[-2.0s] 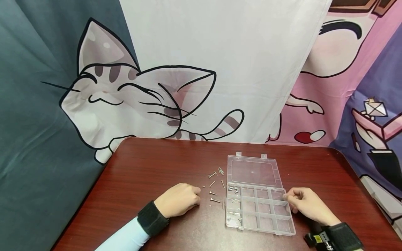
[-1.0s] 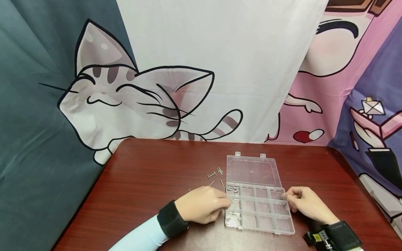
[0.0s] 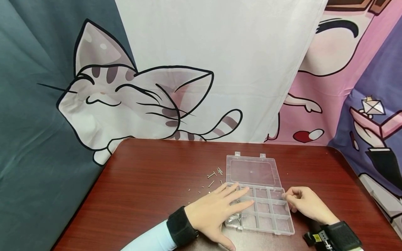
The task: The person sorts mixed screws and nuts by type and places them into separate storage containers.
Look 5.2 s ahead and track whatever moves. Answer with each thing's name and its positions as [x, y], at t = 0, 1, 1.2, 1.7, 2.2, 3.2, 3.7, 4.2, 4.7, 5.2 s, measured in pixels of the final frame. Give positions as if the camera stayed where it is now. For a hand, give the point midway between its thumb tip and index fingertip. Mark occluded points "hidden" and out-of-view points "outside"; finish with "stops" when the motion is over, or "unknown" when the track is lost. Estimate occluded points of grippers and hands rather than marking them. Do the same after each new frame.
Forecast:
left hand: [238, 225] [193, 201] [187, 203] [184, 204] [202, 201] [246, 219] [254, 230] [234, 198] [213, 177] [204, 176]

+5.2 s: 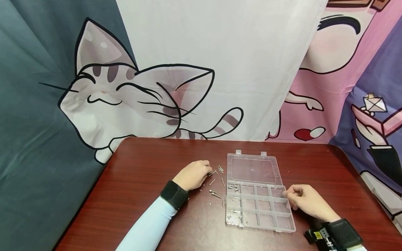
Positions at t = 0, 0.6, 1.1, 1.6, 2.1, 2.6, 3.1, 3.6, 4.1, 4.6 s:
left hand: [205, 175] [203, 177] [207, 177] [237, 206] [245, 217] [256, 227] [216, 181] [185, 185] [185, 183] [192, 183]

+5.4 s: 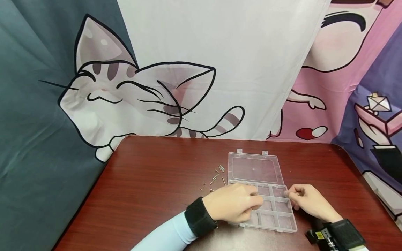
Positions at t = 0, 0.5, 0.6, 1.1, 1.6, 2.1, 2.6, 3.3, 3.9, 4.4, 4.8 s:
left hand: [245, 208] [253, 217] [253, 217] [264, 223] [257, 219] [218, 187] unknown

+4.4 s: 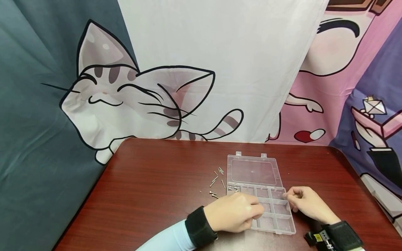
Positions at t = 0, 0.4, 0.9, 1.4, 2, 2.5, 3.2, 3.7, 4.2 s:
left hand: [247, 217] [251, 220] [261, 230] [249, 219] [202, 192] [195, 194] [195, 195] [213, 200] [239, 211]

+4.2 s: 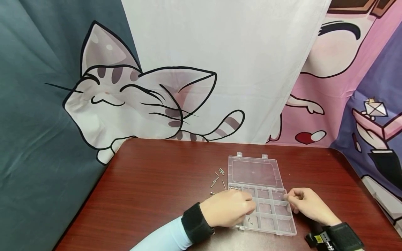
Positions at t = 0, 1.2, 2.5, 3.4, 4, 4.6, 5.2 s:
left hand: [240, 212] [261, 228] [204, 208] [230, 212] [254, 219] [255, 220] [263, 223]

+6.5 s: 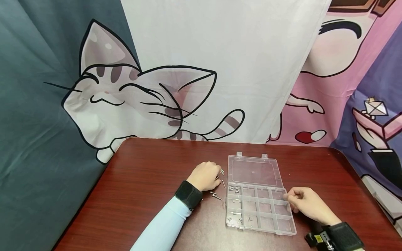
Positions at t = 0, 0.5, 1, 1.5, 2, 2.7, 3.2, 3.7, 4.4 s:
long silver screw: hidden hidden hidden hidden [253, 200] [249, 208] stops
left hand: [214, 176] [210, 177] [220, 174] [238, 189] [246, 198] [257, 207] [235, 183] [212, 176] [209, 179]

